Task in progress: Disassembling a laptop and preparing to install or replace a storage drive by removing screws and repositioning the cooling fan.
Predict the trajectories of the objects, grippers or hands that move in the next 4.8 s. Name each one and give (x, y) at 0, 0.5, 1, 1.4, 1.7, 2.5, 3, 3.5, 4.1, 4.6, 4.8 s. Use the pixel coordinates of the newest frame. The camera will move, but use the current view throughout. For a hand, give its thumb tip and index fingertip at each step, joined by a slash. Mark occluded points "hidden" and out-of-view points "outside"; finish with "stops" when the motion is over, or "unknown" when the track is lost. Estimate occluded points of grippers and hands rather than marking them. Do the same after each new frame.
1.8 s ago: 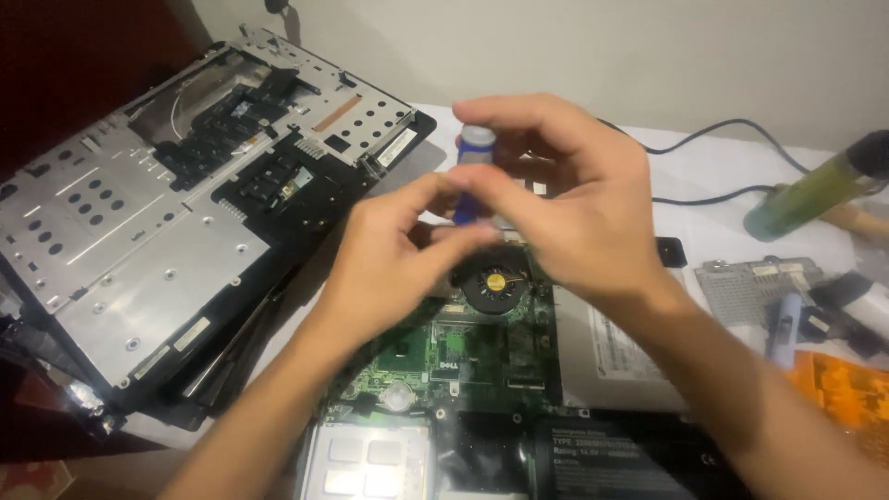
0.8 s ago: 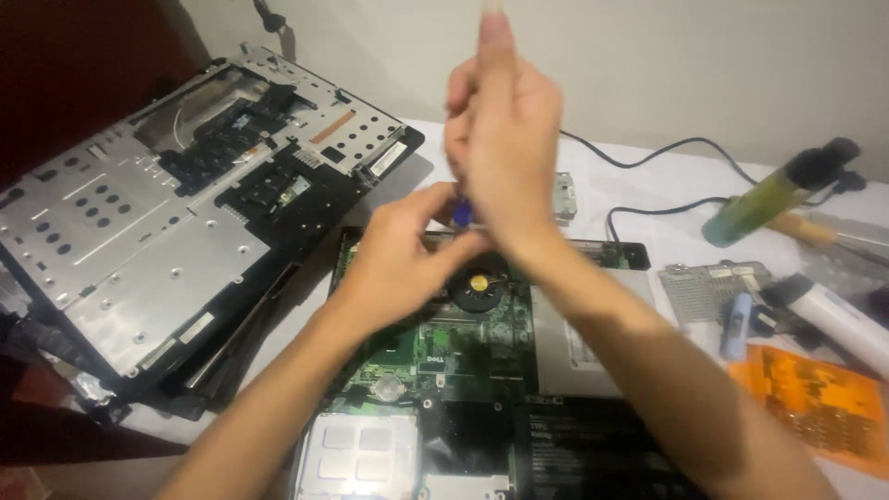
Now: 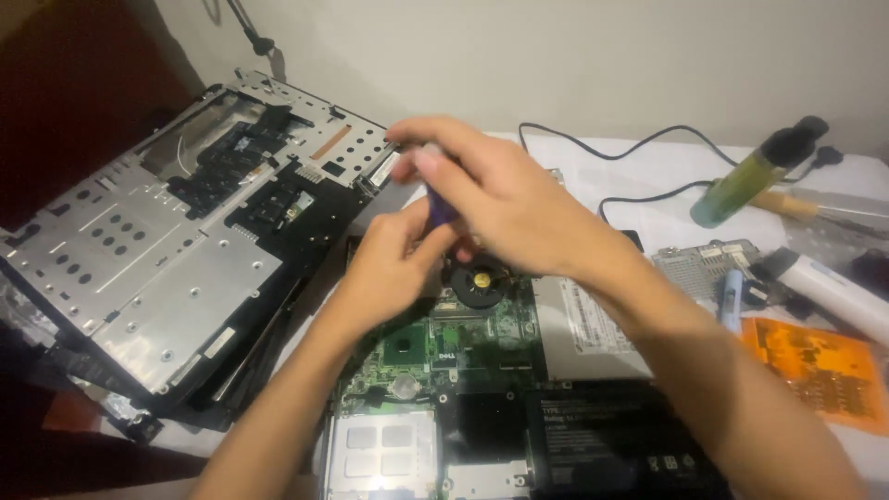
blue and grey screwdriver: (440, 208) (436, 211) (464, 188) (442, 206) (447, 209) (429, 214) (419, 217) (411, 243) (401, 253) (381, 248) (391, 247)
left hand: (461, 220)/(468, 241) (460, 222)/(447, 248) (466, 227)/(483, 217) (465, 226)/(482, 236) (465, 231)/(477, 235) (442, 242)/(440, 245) (447, 246)/(453, 203) (428, 256)/(433, 238) (414, 272)/(420, 249) (397, 265)/(402, 244) (411, 266)/(413, 245)
right hand: (422, 158)/(386, 138) (409, 172)/(404, 156) (427, 155)/(432, 146) (407, 157)/(405, 136) (418, 180)/(420, 156) (428, 191)/(417, 140) (715, 295)/(701, 236) (805, 335)/(774, 326) (838, 331)/(812, 332) (807, 340)/(781, 338) (810, 337)/(785, 342)

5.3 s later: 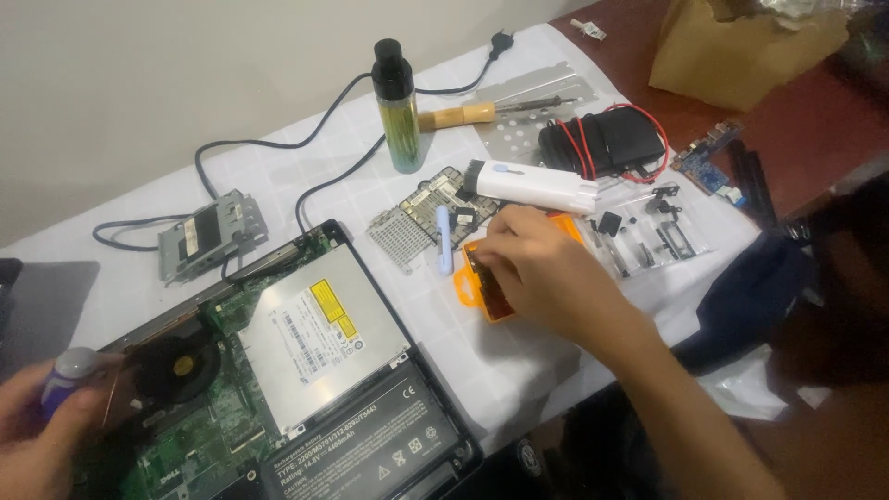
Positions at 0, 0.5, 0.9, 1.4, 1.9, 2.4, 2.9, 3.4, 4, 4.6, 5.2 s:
blue and grey screwdriver: (65, 386) (71, 386) (74, 387) (78, 385) (4, 388) outside outside (18, 407) (41, 389) (66, 400) (117, 252)
left hand: (103, 389)/(99, 361) (112, 392)/(116, 361) (116, 391)/(117, 361) (121, 392)/(117, 355) (41, 368)/(54, 392) (73, 408)/(21, 421) (67, 408)/(3, 449) (86, 387)/(32, 432) (70, 392)/(36, 407) (122, 408)/(72, 397) (102, 432)/(75, 410)
right hand: (486, 250)/(497, 267) (489, 239)/(493, 262) (480, 243)/(491, 258) (498, 247)/(503, 271) (366, 289)/(376, 293) (115, 386)/(129, 401) (126, 368)/(140, 389) (115, 356)/(138, 367) (109, 372)/(125, 373) (59, 436)/outside (103, 216)/(138, 201)

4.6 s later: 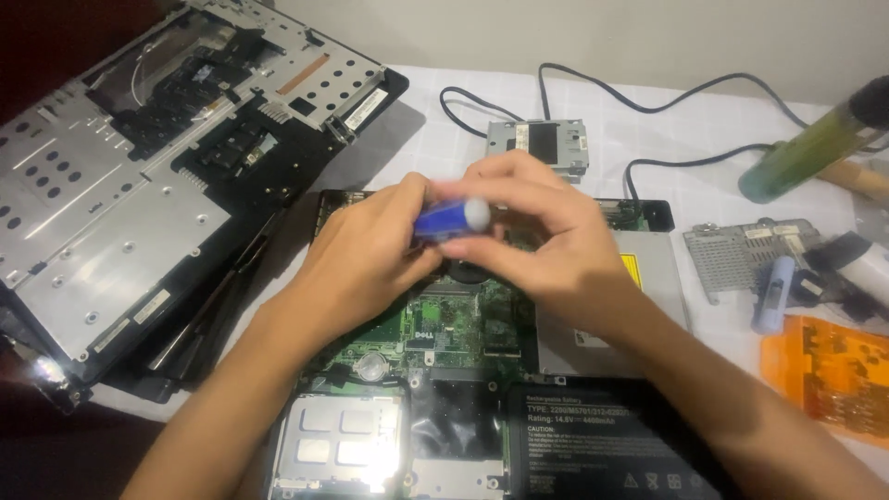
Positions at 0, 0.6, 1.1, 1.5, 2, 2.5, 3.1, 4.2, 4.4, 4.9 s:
blue and grey screwdriver: (444, 221) (594, 125) (558, 151) (508, 184) (393, 145) (393, 144) (406, 136) (406, 166) (410, 150) (400, 155)
left hand: (441, 251)/(428, 219) (412, 259)/(414, 229) (414, 256)/(411, 239) (416, 240)/(425, 216) (418, 228)/(419, 189) (416, 229)/(421, 188) (418, 220)/(418, 204) (425, 222)/(427, 187) (446, 201)/(430, 157) (423, 189)/(435, 157)
right hand: (455, 250)/(438, 192) (662, 89)/(640, 89) (595, 125)/(592, 115) (528, 181)/(529, 147) (389, 156)/(379, 79) (387, 158)/(379, 78) (399, 140)/(387, 57) (380, 149)/(342, 33) (376, 138)/(348, 62) (395, 125)/(345, 43)

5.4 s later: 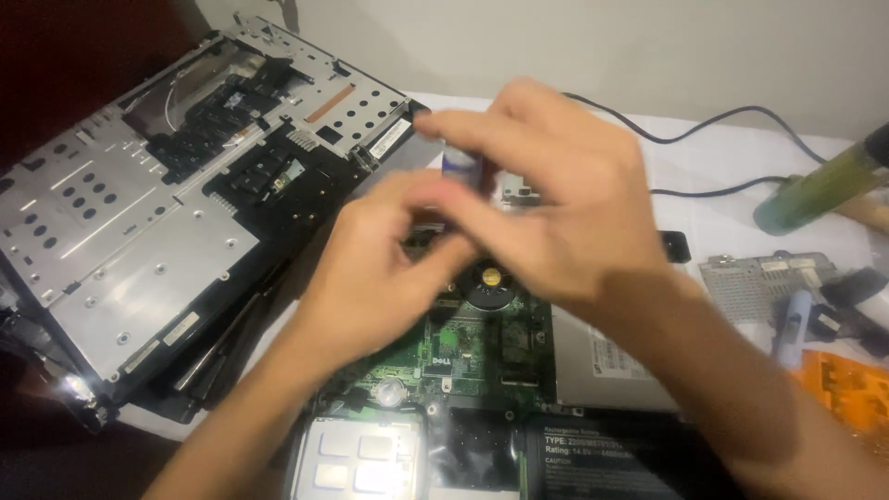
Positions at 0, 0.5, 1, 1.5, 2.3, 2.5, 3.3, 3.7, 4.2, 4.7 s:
blue and grey screwdriver: (458, 178) (455, 168) (442, 205) (442, 202) (444, 224) (447, 221) (442, 203) (439, 193) (440, 188) (441, 184)
left hand: (478, 238)/(485, 203) (468, 229)/(474, 192) (467, 245)/(473, 196) (478, 253)/(471, 219) (463, 244)/(472, 245) (471, 225)/(464, 221) (494, 197)/(507, 194) (498, 211)/(483, 223) (474, 229)/(464, 202) (498, 178)/(511, 181)
right hand: (420, 183)/(420, 135) (430, 174)/(409, 89) (421, 188)/(395, 129) (415, 194)/(398, 150) (418, 170)/(385, 141) (428, 163)/(407, 136) (401, 177)/(358, 159) (435, 157)/(393, 135) (407, 157)/(361, 141) (435, 144)/(397, 121)

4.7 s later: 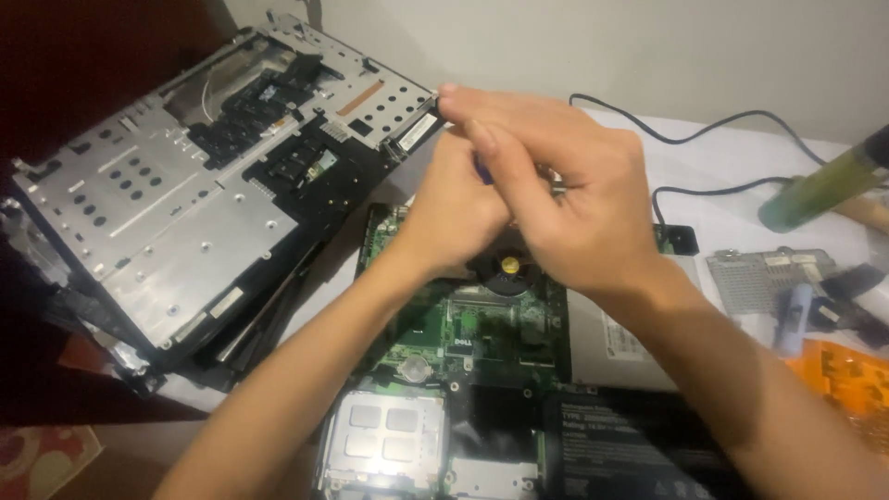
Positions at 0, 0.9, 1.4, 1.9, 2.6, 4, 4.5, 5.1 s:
blue and grey screwdriver: (482, 169) (481, 168) (498, 194) (515, 220) (500, 176) (717, 259) (737, 261) outside
left hand: (531, 166)/(542, 170) (511, 184)/(510, 194) (504, 237)/(499, 195) (486, 273)/(489, 233) (494, 231)/(476, 216) (530, 300)/(528, 267) (542, 293)/(541, 244) (540, 260)/(542, 243)
right hand: (484, 131)/(449, 110) (474, 137)/(441, 99) (439, 149)/(432, 141) (481, 217)/(492, 166) (461, 165)/(501, 155) (772, 202)/(715, 220) (797, 202)/(736, 223) outside

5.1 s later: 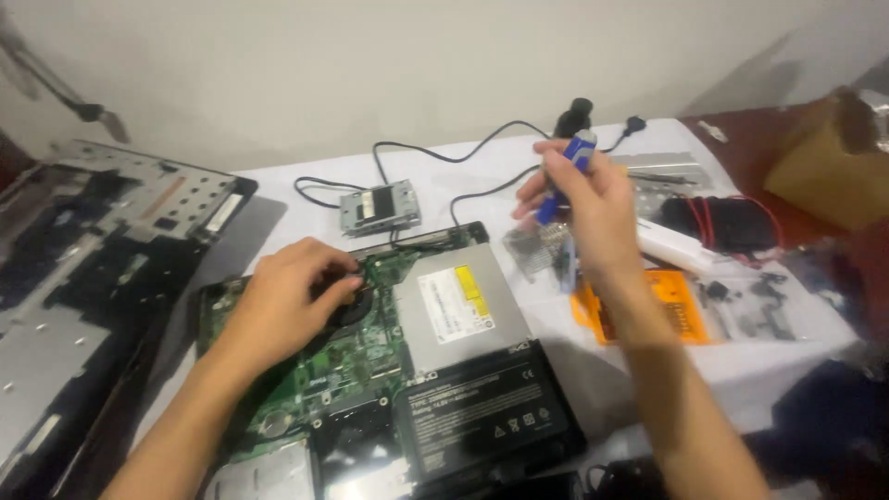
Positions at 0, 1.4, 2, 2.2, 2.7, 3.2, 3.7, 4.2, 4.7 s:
blue and grey screwdriver: (558, 192) (556, 225) (501, 280) (485, 291) (478, 297) (438, 278) (453, 298) stops
small perforated metal plate: (531, 250) (521, 250) (440, 295) (418, 295) (388, 285) (370, 275) (367, 280) (367, 281) (375, 283)
left hand: (355, 285)/(355, 270) (290, 234)/(285, 215) (384, 324)/(383, 247) (391, 335)/(397, 267) (361, 291)/(367, 265) (347, 272)/(346, 257) (344, 272)/(341, 263) (344, 274)/(342, 262) (352, 282)/(350, 265)
right hand: (552, 152)/(538, 153) (519, 251)/(533, 233) (449, 279)/(458, 286) (431, 272)/(448, 270) (423, 253)/(406, 272) (433, 292)/(422, 257) (542, 272)/(533, 277) (621, 286)/(625, 309) (602, 274)/(598, 283)

